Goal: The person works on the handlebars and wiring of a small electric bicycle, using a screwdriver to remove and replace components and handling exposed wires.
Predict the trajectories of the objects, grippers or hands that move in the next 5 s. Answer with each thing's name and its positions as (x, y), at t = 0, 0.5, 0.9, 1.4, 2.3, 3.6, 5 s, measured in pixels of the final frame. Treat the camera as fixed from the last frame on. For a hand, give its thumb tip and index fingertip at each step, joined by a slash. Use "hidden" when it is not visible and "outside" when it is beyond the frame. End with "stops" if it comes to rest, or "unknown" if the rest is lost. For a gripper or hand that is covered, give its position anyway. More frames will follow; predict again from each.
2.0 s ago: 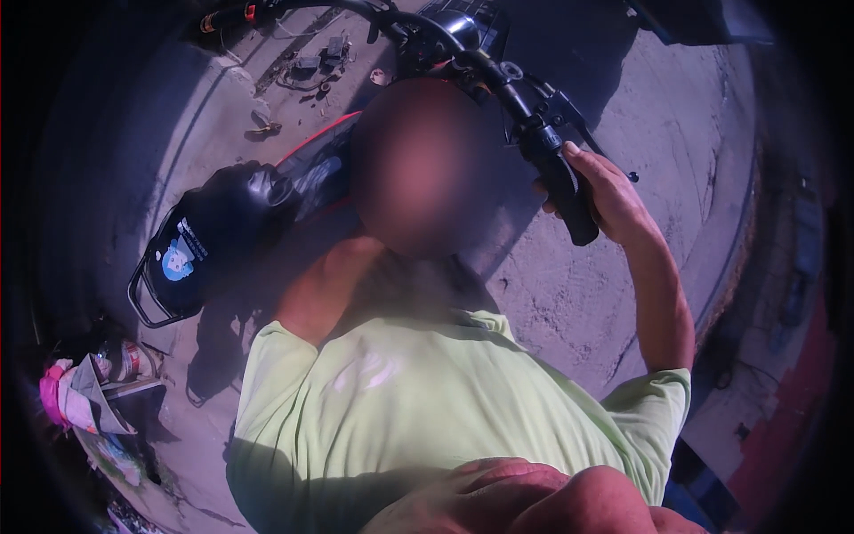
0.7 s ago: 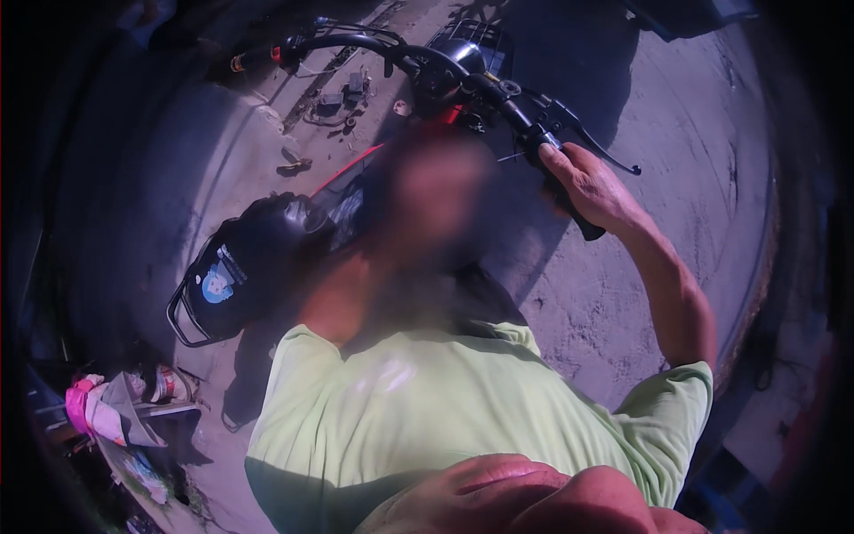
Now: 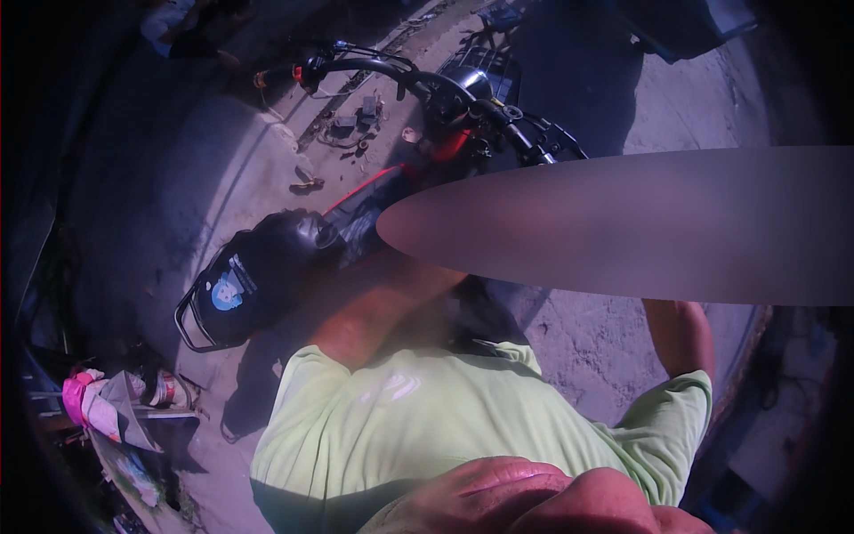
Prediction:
long thin metal hex key: hidden (500, 193) (492, 195) (485, 198) (481, 202) (490, 200) (488, 202)
left hand: (487, 225)/(497, 199) (492, 220)/(492, 181) (438, 200)/(469, 206) (465, 220)/(462, 231) (453, 220)/(455, 214) (448, 217)/(478, 202) (475, 227)/(457, 237)
right hand: (542, 163)/(557, 201) (519, 173)/(557, 182) stops

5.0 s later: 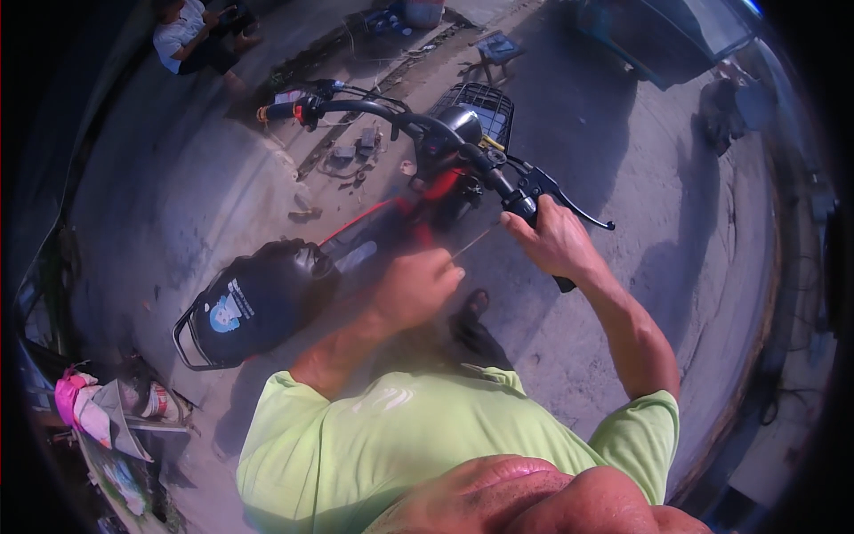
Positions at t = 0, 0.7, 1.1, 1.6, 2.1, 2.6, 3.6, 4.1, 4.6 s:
long thin metal hex key: (471, 243) (471, 243) (473, 247) (471, 244) (471, 245) (475, 242) (438, 227) (422, 241) (329, 292)
black throttle twist grip: (544, 248) (536, 247) (526, 252) (518, 251) (523, 251) (535, 250) (555, 248) (560, 254) (547, 253)
left hand: (458, 268)/(442, 276) (458, 273)/(443, 275) (463, 277)/(448, 274) (464, 281)/(450, 278) (458, 274)/(443, 276) (459, 262)/(451, 269) (409, 249)/(405, 267) (426, 281)/(432, 276) (346, 320)/(351, 315)
right hand: (505, 218)/(539, 224) (505, 217)/(539, 226) (513, 217)/(544, 226) (509, 212)/(540, 229) (509, 211)/(540, 225) (510, 216)/(543, 228) (499, 221)/(527, 222) (505, 223)/(533, 223) (587, 264)/(564, 264)

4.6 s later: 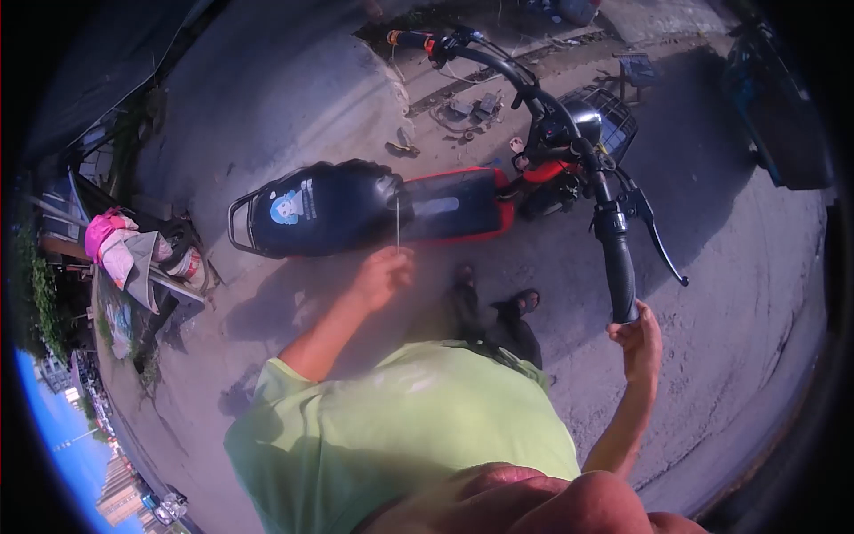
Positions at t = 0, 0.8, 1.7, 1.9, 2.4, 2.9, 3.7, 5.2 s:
long thin metal hex key: (398, 224) (492, 241) (528, 232) (552, 224) (576, 229) (578, 229) (578, 228) (558, 232)
left hand: (402, 257)/(409, 254) (493, 274)/(497, 276) (518, 253)/(527, 250) (534, 243)/(548, 222) (555, 240)/(563, 233) (562, 234)/(573, 245) (564, 233)/(582, 224) (528, 248)/(511, 241)
right hand: (649, 309)/(628, 299) (503, 281)/(503, 284) (507, 300)/(506, 306) (561, 297)/(554, 301) (638, 245)/(625, 247) (626, 231)/(621, 241) stops

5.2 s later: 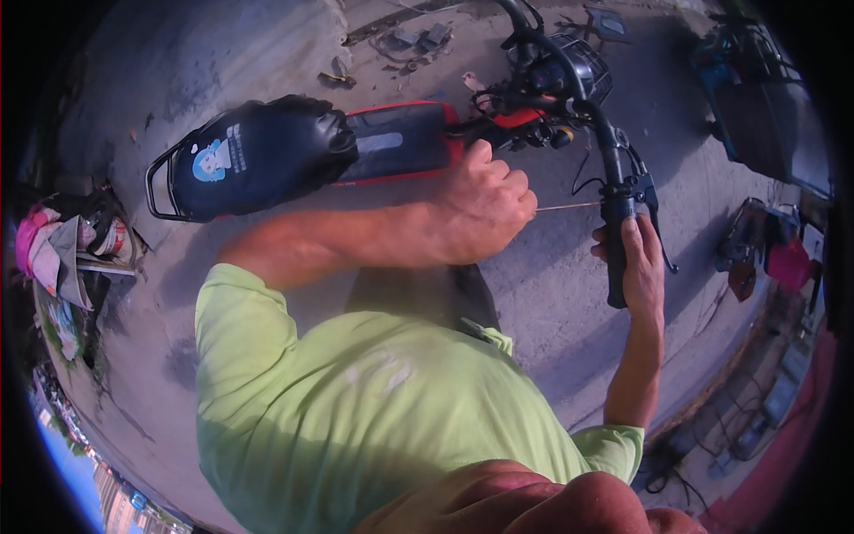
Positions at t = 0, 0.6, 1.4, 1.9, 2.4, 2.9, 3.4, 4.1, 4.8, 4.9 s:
left hand: (523, 219)/(506, 210) (539, 216)/(520, 201) (535, 58)/(548, 85) (544, 72)/(540, 65) (543, 61)/(553, 69) stops
right hand: (631, 216)/(613, 221) (621, 226)/(609, 224) (598, 266)/(602, 265) (603, 268)/(593, 254) (550, 141)/(554, 142) (547, 142)/(543, 145) (552, 138)/(542, 142) (545, 140)/(544, 150) (591, 217)/(571, 218) (602, 232)/(579, 231)

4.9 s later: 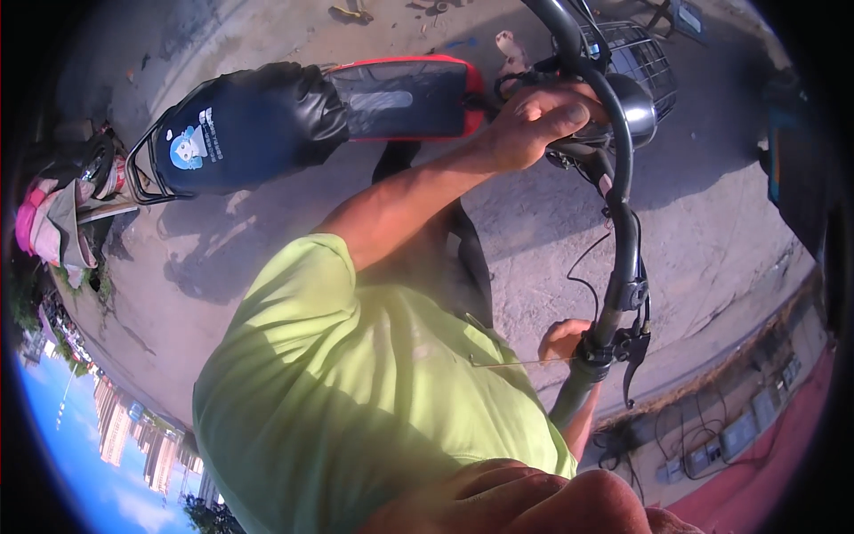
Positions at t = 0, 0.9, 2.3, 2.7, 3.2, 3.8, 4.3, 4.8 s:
left hand: (584, 113)/(609, 125) (602, 122)/(611, 128) (559, 120)/(601, 117) (556, 116)/(599, 112) (560, 100)/(600, 115) (482, 39)/(576, 119) (525, 69)/(603, 127) (527, 88)/(596, 123)
right hand: (590, 313)/(569, 298) (566, 382)/(577, 353) (543, 406)/(539, 382) (533, 409)/(536, 385) (556, 422)/(547, 392) (578, 431)/(573, 401) (564, 414)/(552, 395) (553, 402)/(567, 381)

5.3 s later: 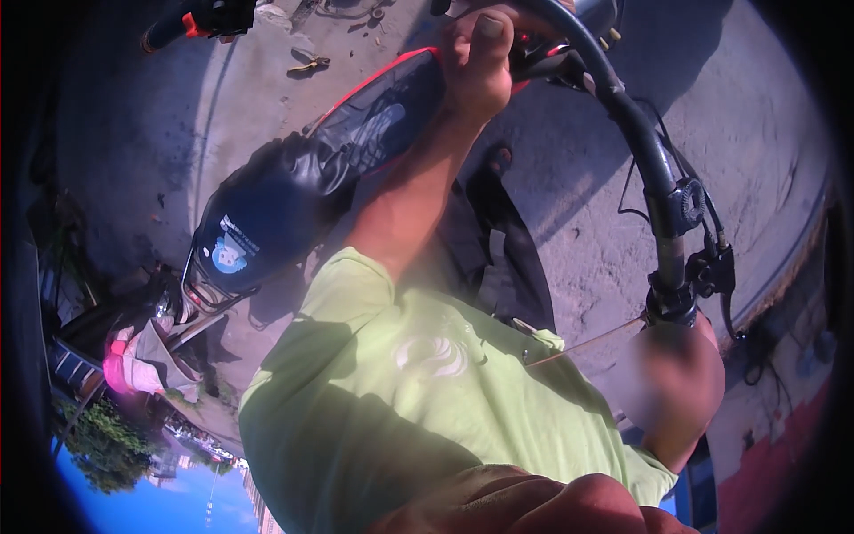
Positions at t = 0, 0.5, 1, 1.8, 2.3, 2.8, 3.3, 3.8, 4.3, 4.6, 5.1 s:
black throttle twist grip: hidden (668, 344) (666, 351) (667, 345) (670, 343) (680, 321) (722, 268) (719, 258) (712, 283) (706, 289) (683, 310)
left hand: (469, 17)/(545, 24) (484, 17)/(550, 21) (497, 15)/(558, 21) (505, 16)/(553, 11) (445, 79)/(471, 78) (419, 268)/(425, 272) (393, 290)/(401, 294) (431, 322)/(437, 321) (412, 321)/(415, 320) (414, 327)/(415, 325) (398, 318)/(400, 312)
right hand: (653, 356)/(653, 327) (656, 357)/(645, 329) (672, 362)/(640, 330) (645, 341)/(657, 311) (690, 336)/(655, 306) (705, 305)/(663, 285) (715, 243)/(700, 225) (698, 223)/(696, 221) (699, 251)/(699, 248) (683, 258)/(685, 262) (668, 292)/(660, 284)

